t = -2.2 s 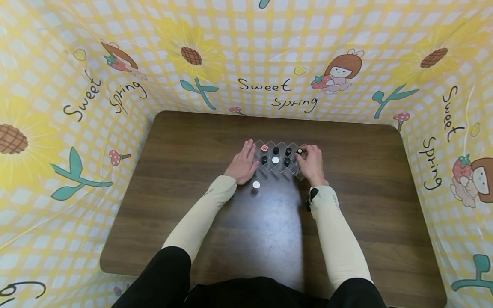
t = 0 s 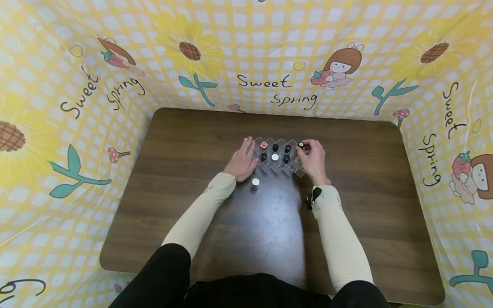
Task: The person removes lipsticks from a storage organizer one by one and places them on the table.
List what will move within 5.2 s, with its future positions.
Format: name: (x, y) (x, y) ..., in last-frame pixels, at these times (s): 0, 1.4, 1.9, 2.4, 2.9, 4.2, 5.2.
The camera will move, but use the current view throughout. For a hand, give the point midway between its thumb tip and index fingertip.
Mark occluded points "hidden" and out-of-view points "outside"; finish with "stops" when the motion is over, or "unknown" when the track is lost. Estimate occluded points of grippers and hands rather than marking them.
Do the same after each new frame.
black lipstick with gold top: (300, 148) (301, 146) (302, 146) (302, 148) (300, 150) (293, 156) (283, 166)
right hand: (290, 146) (293, 143) (294, 142) (295, 145) (293, 146) (285, 153) (276, 162)

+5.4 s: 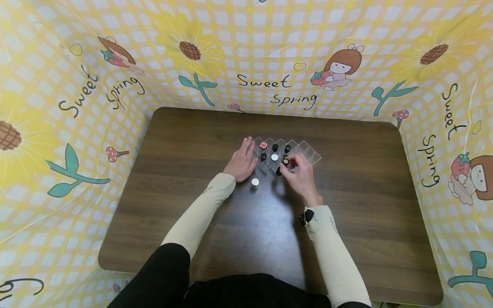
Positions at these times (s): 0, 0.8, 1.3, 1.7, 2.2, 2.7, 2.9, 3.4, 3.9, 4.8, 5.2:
black lipstick with gold top: (282, 167) (278, 172) (276, 174) (275, 177) (275, 178) (275, 180) (275, 181) stops
right hand: (275, 164) (270, 168) (269, 170) (268, 172) (267, 175) (266, 177) (266, 178) (266, 179) stops

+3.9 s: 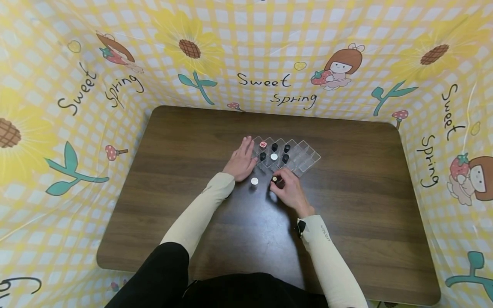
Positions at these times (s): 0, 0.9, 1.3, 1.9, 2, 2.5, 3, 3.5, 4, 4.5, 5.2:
right hand: (264, 179) (263, 180) (262, 180) (262, 181) (262, 181) (261, 182) (263, 178) (272, 167) (279, 160) (280, 155) (280, 147)

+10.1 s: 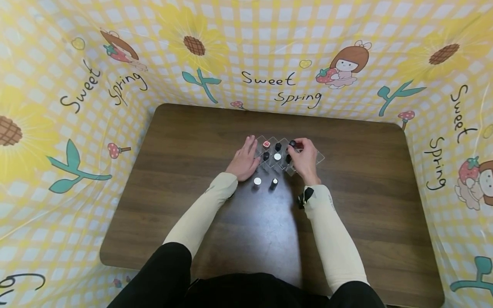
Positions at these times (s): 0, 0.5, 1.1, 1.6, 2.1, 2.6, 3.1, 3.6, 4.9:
glossy black lipstick: (291, 145) (292, 144) (292, 145) (292, 144) (293, 143) (292, 144) (291, 147) (291, 151) (292, 165)
right hand: (283, 145) (283, 144) (284, 144) (284, 143) (285, 141) (284, 143) (283, 146) (283, 150) (285, 163)

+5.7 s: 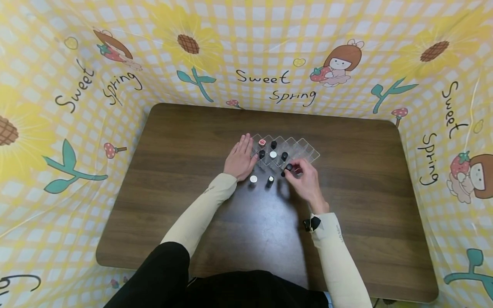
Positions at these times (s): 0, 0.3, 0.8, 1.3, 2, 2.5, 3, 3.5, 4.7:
glossy black lipstick: (287, 170) (286, 173) (286, 176) (285, 178) stops
right hand: (279, 169) (279, 171) (278, 174) (278, 177) (277, 180) (277, 180) (276, 180) (276, 178) (287, 152)

